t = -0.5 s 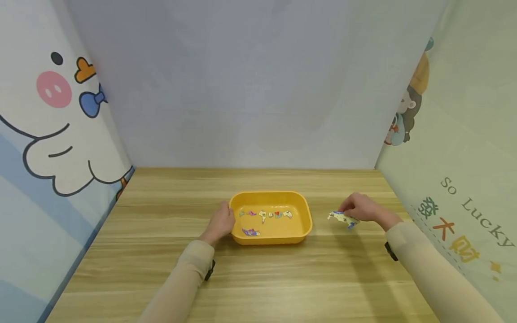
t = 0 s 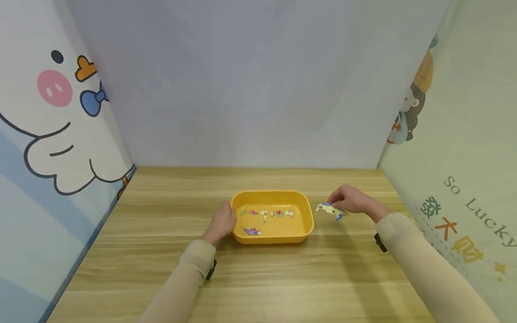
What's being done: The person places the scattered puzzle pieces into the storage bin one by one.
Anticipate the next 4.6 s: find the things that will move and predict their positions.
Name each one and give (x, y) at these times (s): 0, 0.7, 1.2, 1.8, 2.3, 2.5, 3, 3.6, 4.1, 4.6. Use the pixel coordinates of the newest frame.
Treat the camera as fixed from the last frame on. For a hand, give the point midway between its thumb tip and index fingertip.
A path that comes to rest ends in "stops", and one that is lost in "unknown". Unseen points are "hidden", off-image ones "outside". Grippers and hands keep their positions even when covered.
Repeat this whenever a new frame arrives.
white and blue puzzle piece: (330, 211) (306, 206) (291, 211) (286, 220) (280, 227) stops
right hand: (322, 203) (299, 198) (285, 202) (280, 212) (276, 218) (276, 221) (276, 223) (275, 224) (277, 217) (279, 217)

